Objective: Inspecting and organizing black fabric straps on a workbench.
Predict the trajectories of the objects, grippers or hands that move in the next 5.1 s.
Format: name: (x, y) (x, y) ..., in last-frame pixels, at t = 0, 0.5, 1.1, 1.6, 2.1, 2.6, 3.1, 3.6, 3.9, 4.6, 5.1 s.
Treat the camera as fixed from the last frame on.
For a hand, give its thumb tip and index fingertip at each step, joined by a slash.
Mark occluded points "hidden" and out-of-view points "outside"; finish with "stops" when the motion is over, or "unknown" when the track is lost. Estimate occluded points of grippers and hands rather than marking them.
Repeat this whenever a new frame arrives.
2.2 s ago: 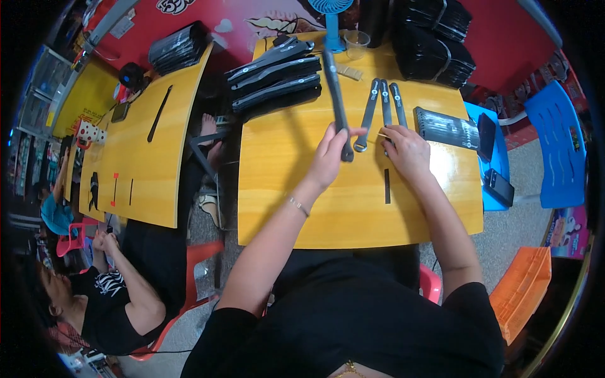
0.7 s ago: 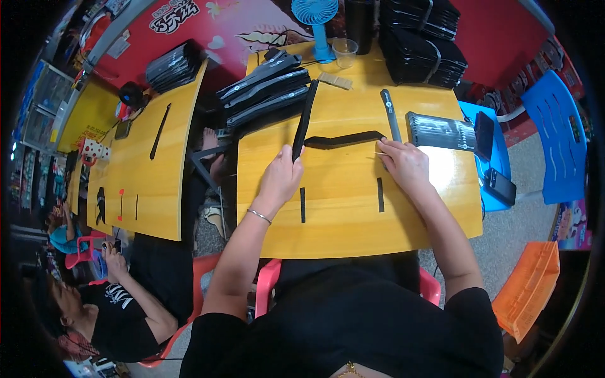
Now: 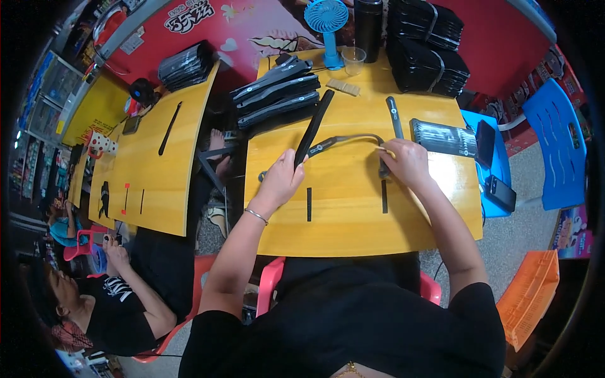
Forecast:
bundle of black straps: (313, 129) (331, 103) (329, 100) (307, 91) (298, 83) (294, 49) (330, 47) (364, 74) (357, 81) (341, 61) (368, 70)
wooden toothpick: (381, 148) (350, 121) (349, 132) (370, 98) (387, 87) (391, 85) (388, 82) (422, 96) (423, 124) (390, 141) (394, 146)
black strap with ring: (307, 154) (286, 169) (337, 137) (318, 175) (329, 155) (358, 126) (356, 113) (356, 113) (356, 113) hidden hidden
black strap with ring: (372, 137) (398, 140) (400, 139) (370, 106) (393, 110) (406, 127) (404, 124) (403, 121) (404, 126) (366, 123) (377, 126)
left hand: (303, 163)/(300, 156) (332, 132)/(319, 127) (340, 135)/(329, 131) (347, 136)/(329, 130) (342, 114)/(322, 113) (347, 80)/(329, 83) (359, 78)/(348, 83) (398, 110)/(382, 107) (405, 119)/(388, 117) (365, 105)/(351, 101) (372, 108)/(364, 104)
right hand: (385, 151)/(387, 145) (357, 134)/(360, 125) (353, 134)/(356, 132) (376, 107)/(381, 106) (388, 99)/(393, 97) (391, 96)/(394, 92) (390, 93)/(393, 89) (419, 109)/(422, 103) (426, 131)/(428, 123) (397, 147)/(399, 138) (400, 150)/(401, 140)

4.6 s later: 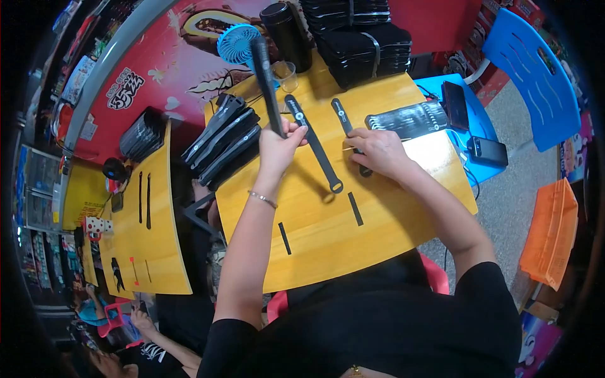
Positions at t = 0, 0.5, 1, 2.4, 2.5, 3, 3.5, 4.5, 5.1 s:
bundle of black straps: (268, 90) (305, 82) (304, 132) (234, 202) (233, 216) (220, 253) (221, 264) (236, 271) (231, 209)
wooden toothpick: (349, 149) (354, 154) (351, 165) (310, 218) (306, 224) (297, 244) (295, 244) (296, 247) (285, 227)
black strap with ring: hidden hidden (294, 133) (321, 145) stops
black strap with ring: (314, 144) (333, 136) (346, 134) (337, 147) stops
left hand: (308, 125)/(291, 127) (322, 119)/(313, 118) (302, 162)/(293, 162) (257, 189)/(270, 191) (261, 206)/(271, 201) (263, 247)/(262, 228) (270, 251)/(262, 228) (289, 248)/(263, 219) (298, 229)/(271, 200)
right hand: (358, 152)/(357, 142) (361, 156)/(359, 144) (357, 166)/(354, 153) (340, 203)/(321, 187) (328, 227)/(306, 208) (322, 244)/(298, 233) (326, 243)/(299, 235) (305, 238)/(293, 219) (305, 230)/(296, 221)

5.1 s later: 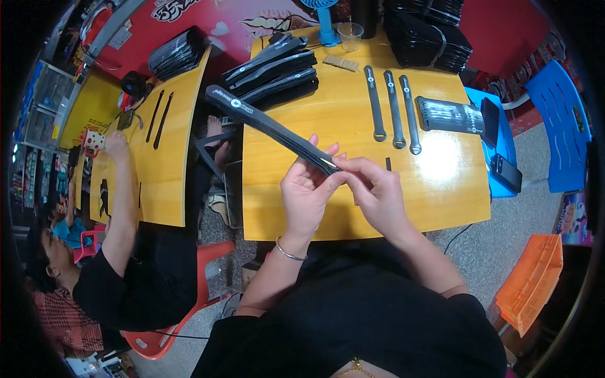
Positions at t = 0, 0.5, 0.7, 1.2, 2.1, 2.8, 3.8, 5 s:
bundle of black straps: (274, 130) (304, 129) (334, 142) (321, 138) (255, 173) (265, 156) (252, 166) (253, 165)
wooden toothpick: (329, 163) (337, 169) (351, 168) (357, 211) hidden (347, 119) (339, 183) (324, 168)
black strap with ring: hidden (347, 174) (352, 179) (368, 127) (388, 47) (350, 92) (352, 97) (352, 97)
left hand: (343, 170)/(319, 134) (336, 187)/(341, 177) (333, 208)/(337, 197) (352, 205)/(352, 178) (252, 202)/(275, 194) (279, 182)/(288, 159) (318, 173)/(299, 152) (332, 175)/(312, 141)
right hand: (349, 172)/(343, 160) (366, 170)/(356, 161) (378, 169)/(370, 155) (355, 209)/(349, 196) (395, 43)/(390, 33) (360, 118)/(358, 113) (355, 192)/(342, 165) (346, 176)/(335, 161)

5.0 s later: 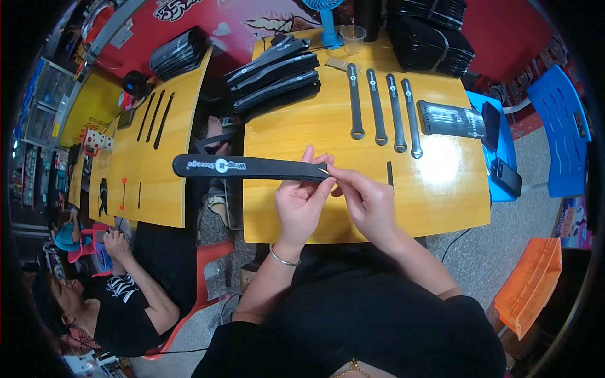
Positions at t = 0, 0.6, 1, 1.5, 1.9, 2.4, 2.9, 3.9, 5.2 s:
bundle of black straps: (253, 168) (262, 159) (298, 156) (319, 175) (279, 202) (240, 182) (245, 162) (250, 198) (246, 166)
wooden toothpick: (325, 172) (348, 185) hidden hidden hidden hidden hidden (339, 189) (336, 193)
black strap with ring: hidden hidden (342, 199) (338, 196) (406, 53) (358, 36) (329, 86) (334, 90) (334, 90)
left hand: (333, 179)/(312, 144) (325, 189)/(327, 169) (336, 211)/(340, 202) (328, 215)/(332, 206) (282, 236)/(283, 232) (260, 203)/(268, 185) (276, 175)/(277, 149) (327, 188)/(306, 155) (323, 181)/(304, 152)
right hand: (347, 180)/(336, 165) (350, 204)/(345, 180) (354, 194)/(349, 184) (361, 183)/(358, 178) (468, 32)/(458, 24) (373, 29)/(373, 27) (341, 121)/(340, 109) (355, 199)/(341, 173) (343, 201)/(333, 177)

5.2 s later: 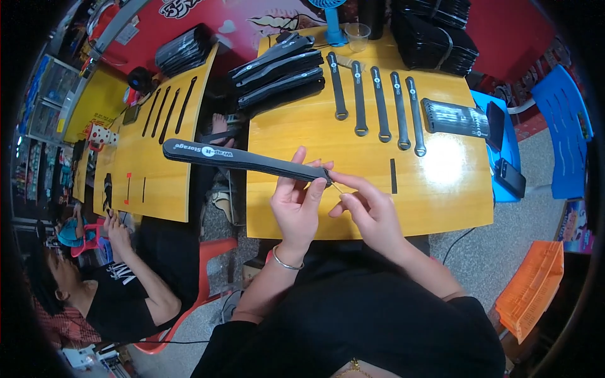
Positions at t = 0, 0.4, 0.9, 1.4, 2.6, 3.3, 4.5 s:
bundle of black straps: (248, 162) (261, 119) (266, 128) (275, 119) (301, 157) (204, 198) (216, 184)
wooden toothpick: (337, 189) (336, 187) (334, 184) hidden (343, 225) hidden hidden
black strap with ring: hidden hidden hidden hidden hidden (335, 83) (288, 150)
left hand: (325, 177)/(306, 148) (325, 174)/(306, 155) (329, 174)/(320, 174) (330, 179)/(329, 172) (321, 200)/(326, 183) (210, 220)/(230, 210) (256, 197)/(249, 174)
right hand: (344, 198)/(335, 173) (349, 186)/(334, 172) (338, 186)/(331, 168) (344, 179)/(336, 170) (339, 224)/(328, 213) (362, 78)/(345, 63) (306, 179)/(296, 168)

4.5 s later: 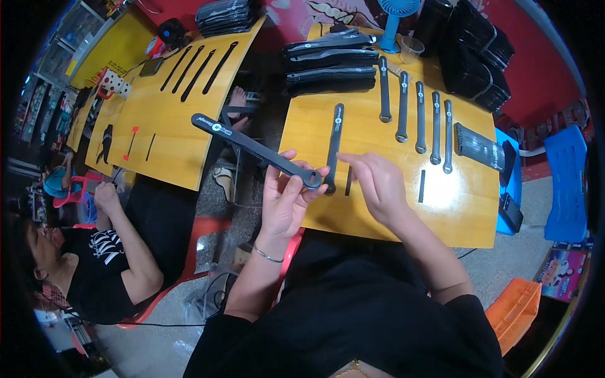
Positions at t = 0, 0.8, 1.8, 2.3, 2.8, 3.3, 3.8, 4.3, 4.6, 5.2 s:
bundle of black straps: (257, 150) (269, 156) (281, 126) (338, 91) (329, 101) (288, 174) (291, 169) (304, 118) (307, 120) (325, 116)
wooden toothpick: hidden (352, 189) (349, 182) (357, 181) (364, 180) (371, 179) (367, 170) (363, 164) (361, 160) (364, 170)
left hand: (301, 174)/(294, 148) (345, 181)/(327, 155) (344, 168)/(323, 145) (350, 171)/(341, 161) (351, 160)/(347, 134) (367, 175)/(359, 153) (368, 176)/(358, 148) (361, 166)/(349, 130) (370, 165)/(360, 153) (367, 179)/(365, 177)
right hand: (355, 167)/(345, 154) (366, 196)/(358, 172) (360, 181)/(352, 165) (361, 176)/(356, 163) (372, 177)/(367, 167) (374, 178)/(373, 165) (377, 177)/(380, 157) (375, 173)/(369, 161) (375, 171)/(370, 160) (383, 175)/(379, 167)

